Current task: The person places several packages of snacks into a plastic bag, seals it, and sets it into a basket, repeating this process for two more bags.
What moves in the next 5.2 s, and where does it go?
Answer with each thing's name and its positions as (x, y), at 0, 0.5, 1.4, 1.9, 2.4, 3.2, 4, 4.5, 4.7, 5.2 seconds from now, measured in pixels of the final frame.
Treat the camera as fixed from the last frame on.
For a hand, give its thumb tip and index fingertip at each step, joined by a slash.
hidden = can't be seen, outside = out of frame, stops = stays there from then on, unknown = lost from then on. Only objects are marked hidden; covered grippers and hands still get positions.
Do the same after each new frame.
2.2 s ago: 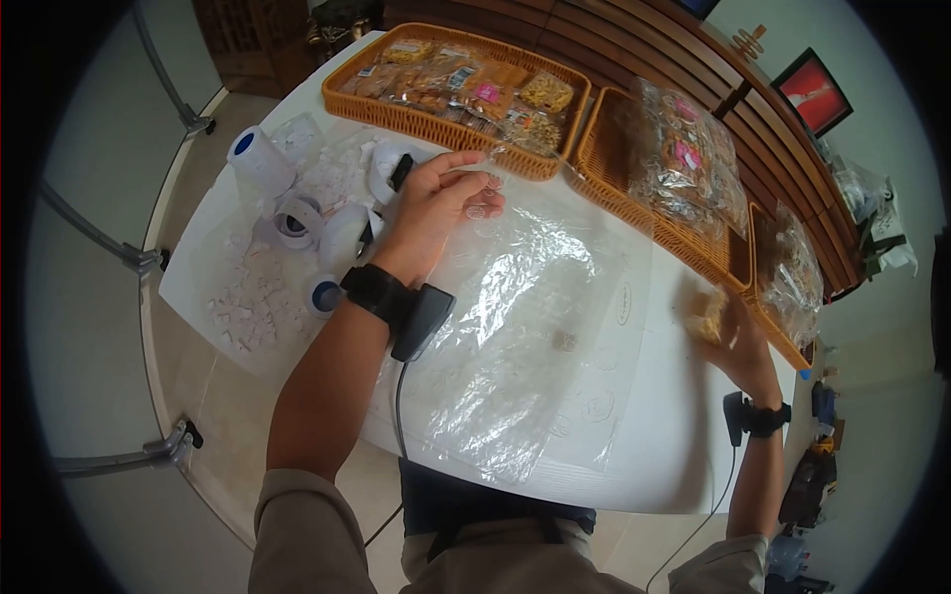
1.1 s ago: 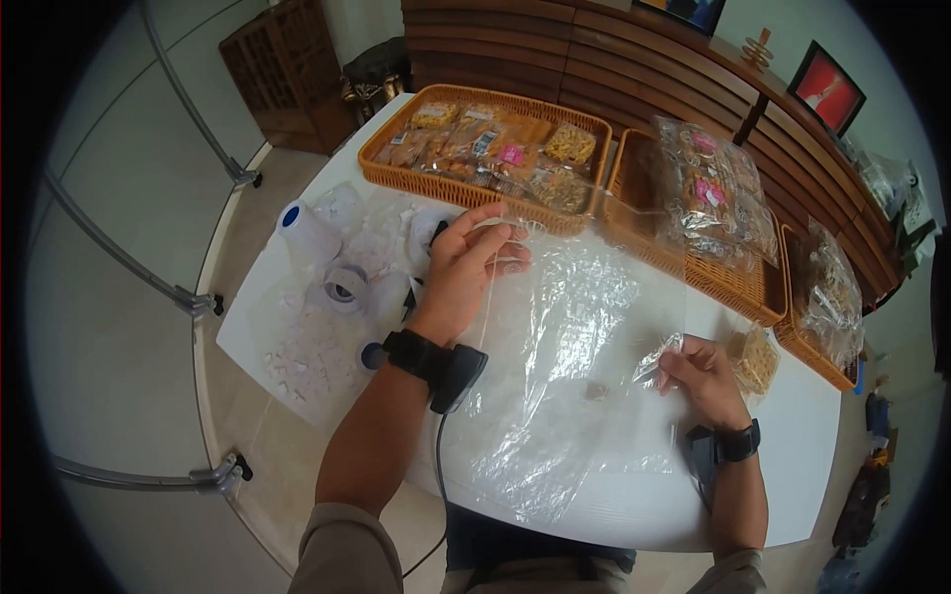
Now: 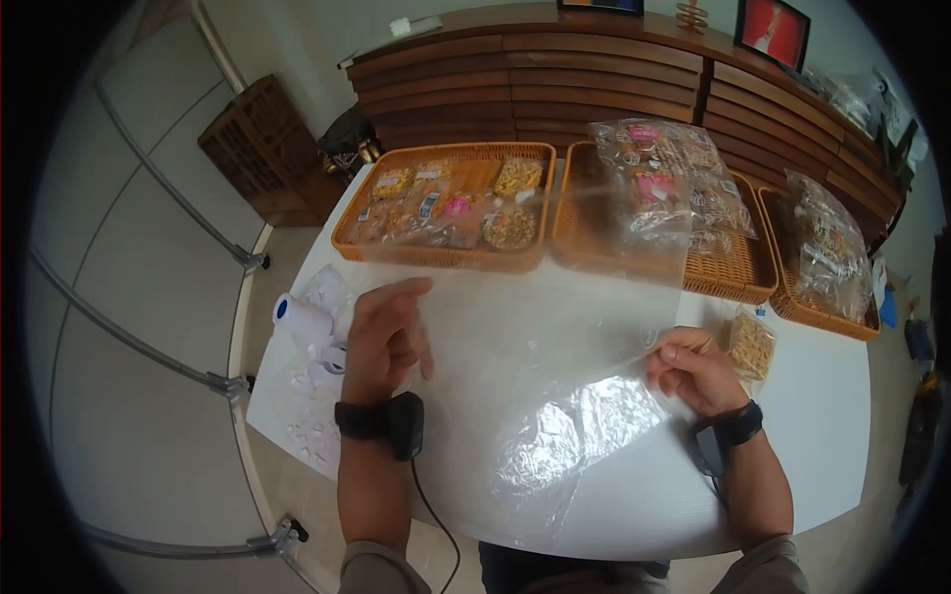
large clear plastic bag: (550, 334) (510, 350) (556, 268) (553, 327) (568, 360) (589, 383) (562, 404) (567, 400) (561, 399) (546, 409)
left hand: (398, 293)/(427, 283) (150, 309)/(179, 229) (468, 390)/(482, 373) (468, 353)/(455, 273) (471, 359)/(477, 289) (543, 446)/(578, 427) (519, 459)/(523, 452) (538, 435)/(542, 431) (533, 423)/(537, 422) (535, 419)/(538, 415)
right hand: (665, 347)/(648, 343) (679, 348)/(644, 322) (702, 318)/(644, 307) (654, 357)/(651, 367) (659, 388)/(667, 392) (664, 349)/(656, 383) (645, 354)/(630, 323) (647, 348)/(634, 313) (650, 343)/(636, 316) (662, 360)/(654, 301)

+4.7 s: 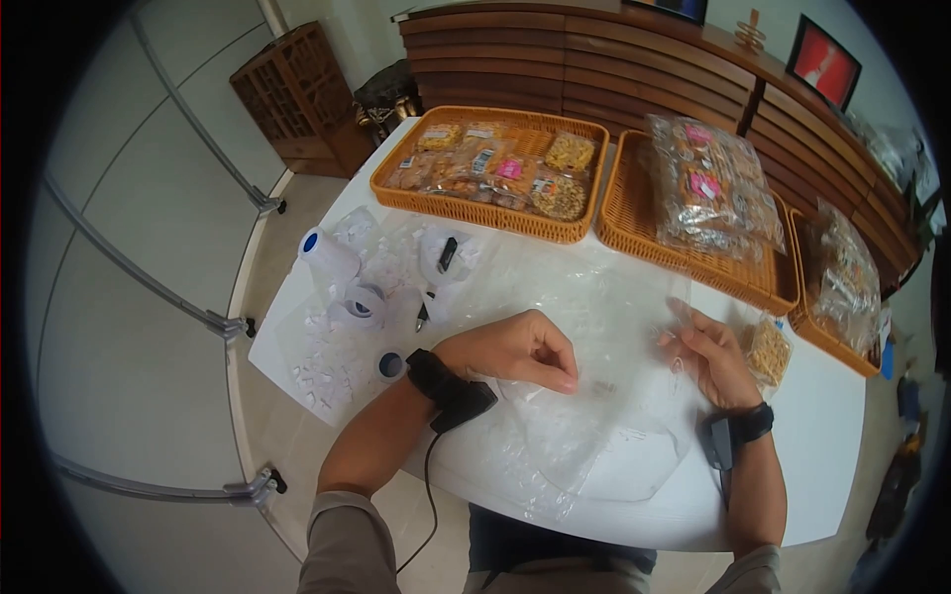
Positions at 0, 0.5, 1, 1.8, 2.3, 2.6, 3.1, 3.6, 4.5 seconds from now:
brown cracker packs with barcode label: (525, 148) (525, 148) (525, 148) (507, 144) (523, 162) (527, 166) (532, 163) (556, 148) (571, 156)
right hand: (685, 329)/(671, 303) (713, 337)/(709, 283) (504, 165)/(484, 126) (485, 144)/(483, 132) (493, 191)/(497, 151) (509, 187)/(502, 146) (533, 179)/(501, 152) (548, 155)/(535, 128) (548, 170)/(575, 137)

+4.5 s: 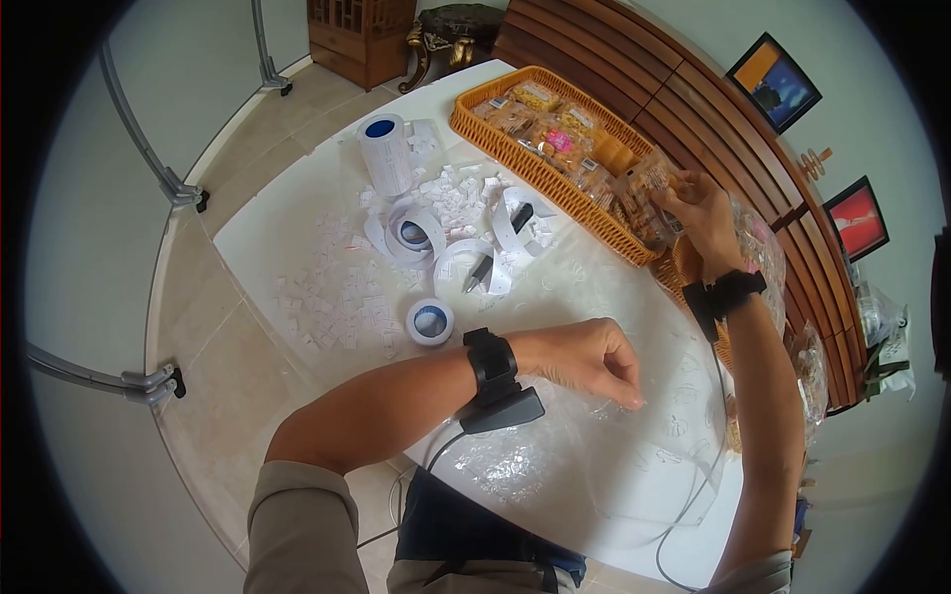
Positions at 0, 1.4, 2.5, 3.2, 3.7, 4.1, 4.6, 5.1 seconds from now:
large clear plastic bag: hidden (672, 417) (667, 374) (680, 363) (688, 351) (691, 361) (667, 379) (662, 382)
brown cracker packs with barcode label: (651, 186) (636, 509) (665, 396) (657, 383) (710, 342) (670, 372) (654, 343) (637, 342)
right hand: (656, 195)/(680, 178) (653, 531)/(637, 482) (685, 405)/(656, 385) (663, 399)/(667, 364) (734, 359)/(703, 335) (688, 376)/(672, 349) (678, 352)/(669, 330) (667, 367)/(666, 343)

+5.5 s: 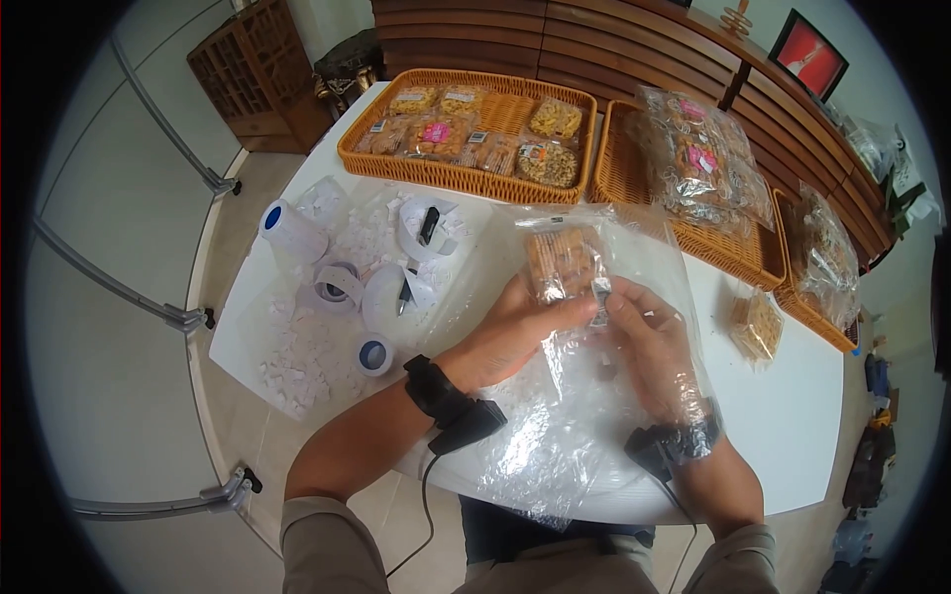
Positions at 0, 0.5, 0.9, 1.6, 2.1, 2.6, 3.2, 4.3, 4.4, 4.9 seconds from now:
large clear plastic bag: (609, 327) (605, 325) (604, 329) (592, 345) (580, 359) stops
brown cracker packs with barcode label: (565, 270) (548, 261) (545, 258) (552, 268) (558, 276) stops
orange snack pack with pink label: (437, 135) (437, 135) (437, 135) (437, 135) (433, 127) (490, 76) (483, 143) (497, 107) (499, 99) (486, 125)
left hand: (590, 298)/(595, 262) (566, 275)/(576, 257) (566, 270)/(577, 256) (573, 277)/(585, 270) (576, 282)/(586, 270) stops
right hand: (609, 301)/(605, 288) (633, 321)/(642, 276) (662, 515)/(638, 463) (511, 89)/(514, 85) (417, 143)/(443, 108) (487, 53)/(499, 68) (465, 142)/(491, 133) (478, 106)/(485, 93) (484, 105)/(493, 86) (488, 149)/(502, 124)

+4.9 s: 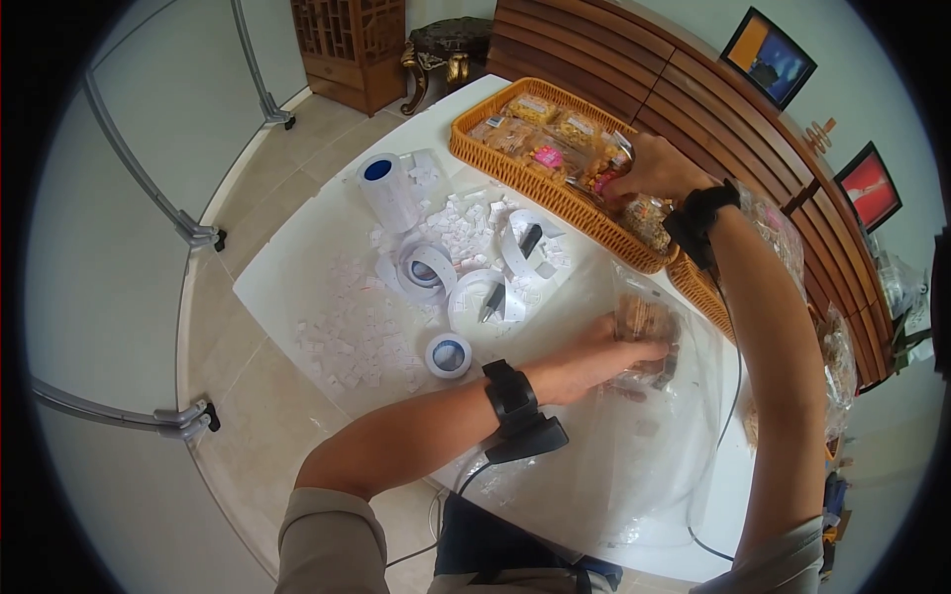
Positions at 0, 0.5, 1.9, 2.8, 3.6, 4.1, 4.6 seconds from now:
brown cracker packs with barcode label: (645, 333) (650, 334) (650, 356) (647, 359) (643, 356) (638, 347) (647, 340)
orange snack pack with pink label: (611, 168) (670, 149) (762, 414) (731, 433) (745, 430) stops
left hand: (665, 348)/(665, 338) (667, 338)/(670, 334) (648, 332)/(628, 250) (633, 331)/(633, 299) (629, 301)/(623, 268) (611, 296)/(600, 253) (630, 300)/(621, 267)
right hand: (611, 193)/(623, 172) (664, 154)/(670, 147) (748, 424)/(766, 396) (729, 453)/(757, 422) (730, 436)/(748, 402) (659, 421)/(680, 328) (711, 464)/(727, 411)

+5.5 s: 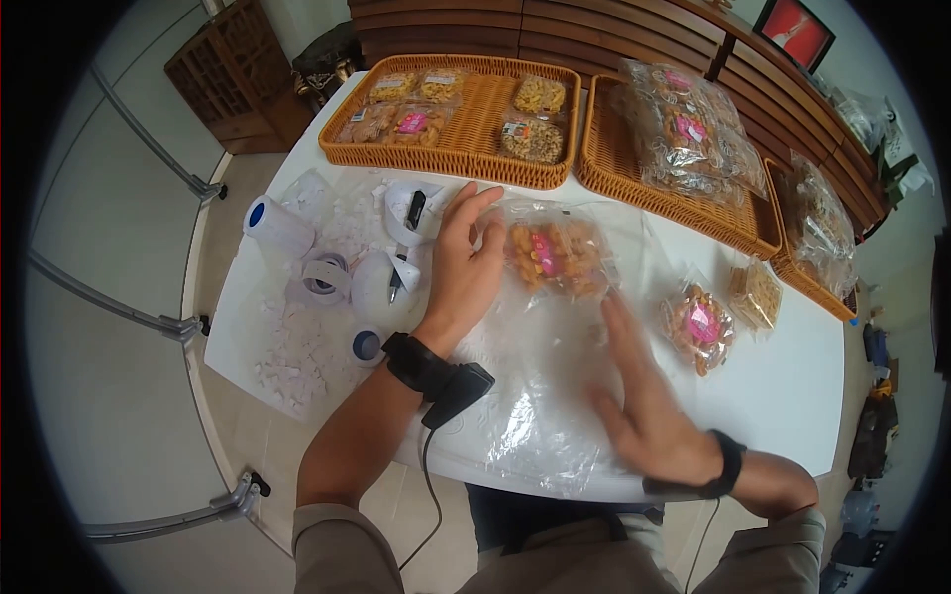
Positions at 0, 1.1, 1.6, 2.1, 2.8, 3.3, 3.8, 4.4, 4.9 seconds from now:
large clear plastic bag: (562, 334) (575, 325) (577, 325) (566, 317) (581, 325) (588, 325) (589, 328) (594, 328) (586, 331)
brown cracker packs with barcode label: (560, 257) (537, 249) (534, 259) (521, 256) (524, 265) (523, 266) (523, 263) (530, 267) (533, 268)
orange snack pack with pink label: (700, 325) (700, 325) (700, 325) (700, 325) (700, 325) (700, 324) (692, 345) (778, 446) (676, 493)
left hand: (497, 223)/(497, 196) (506, 223)/(469, 180) (531, 237)/(483, 181) (518, 247)/(469, 174) (516, 248)/(475, 178) (514, 249)/(476, 178) (519, 237)/(472, 179) (516, 232)/(505, 180) (539, 244)/(540, 222)
right hand: (600, 391)/(613, 302) (556, 312)/(557, 255) (575, 303)/(585, 238) (590, 348)/(622, 253) (762, 379)/(750, 369) (719, 337)/(733, 298) (704, 357)/(716, 335) (793, 441)/(756, 422) (693, 503)/(693, 437)

